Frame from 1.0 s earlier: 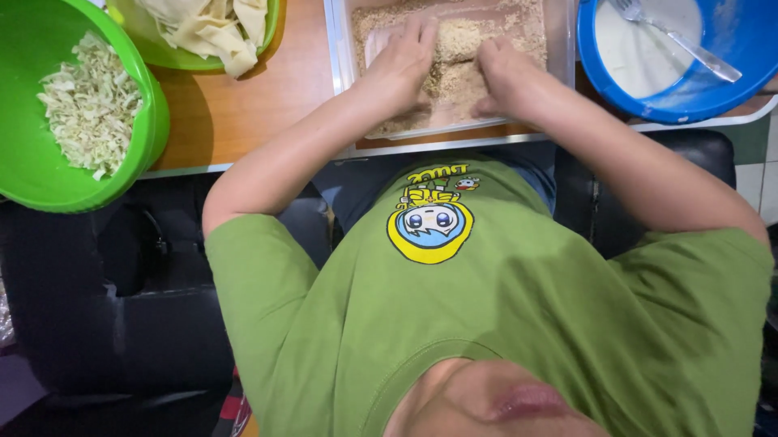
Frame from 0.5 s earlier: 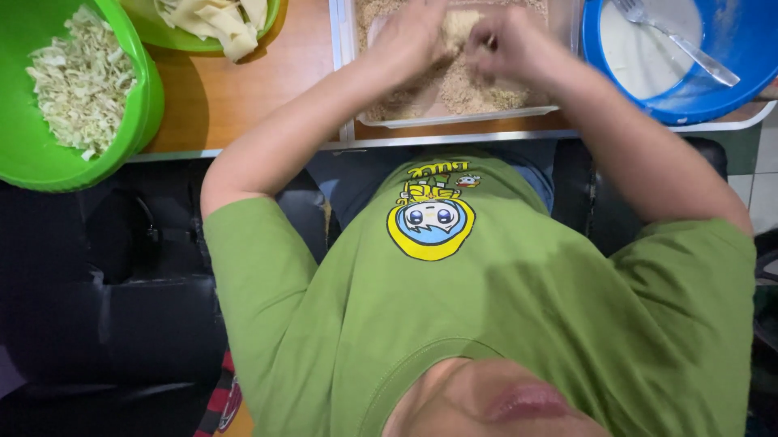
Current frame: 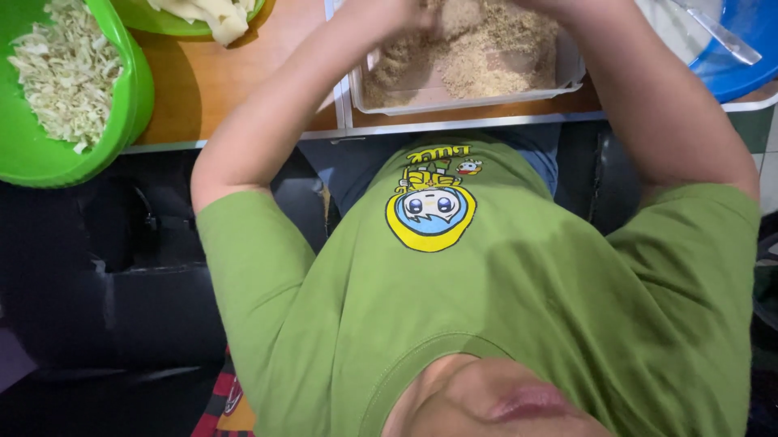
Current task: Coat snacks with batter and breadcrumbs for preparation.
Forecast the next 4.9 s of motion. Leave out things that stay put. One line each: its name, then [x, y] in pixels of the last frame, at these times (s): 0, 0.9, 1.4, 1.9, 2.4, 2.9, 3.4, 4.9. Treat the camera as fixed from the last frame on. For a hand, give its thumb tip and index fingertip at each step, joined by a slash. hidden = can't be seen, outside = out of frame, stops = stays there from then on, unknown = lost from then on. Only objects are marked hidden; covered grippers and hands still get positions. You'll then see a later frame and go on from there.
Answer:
breadcrumb-coated snack roll: [458, 16] [453, 28] [459, 23] [465, 18] [462, 5] outside [460, 19] [452, 63]
right hand: [486, 32]/[489, 9] [485, 39]/[496, 35] [467, 45]/[460, 22] [495, 76]/[502, 35] [457, 40]/[453, 29] [473, 41]/[460, 4] [455, 81]/[457, 41] [467, 75]/[468, 38]

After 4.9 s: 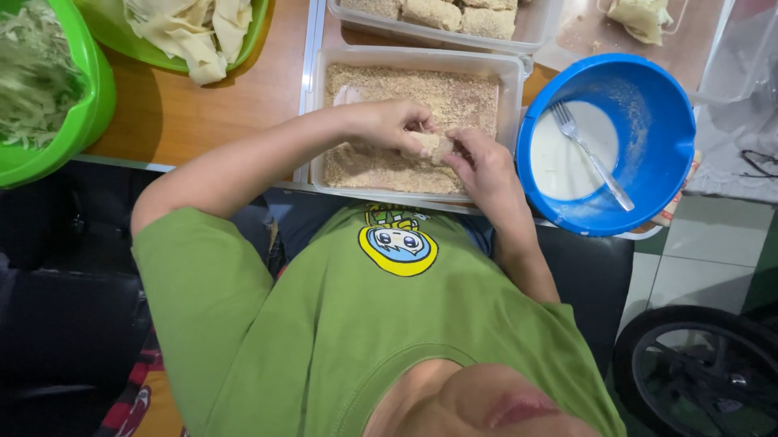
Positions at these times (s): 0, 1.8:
right hand: [446, 160]/[452, 133] [446, 189]/[441, 177]

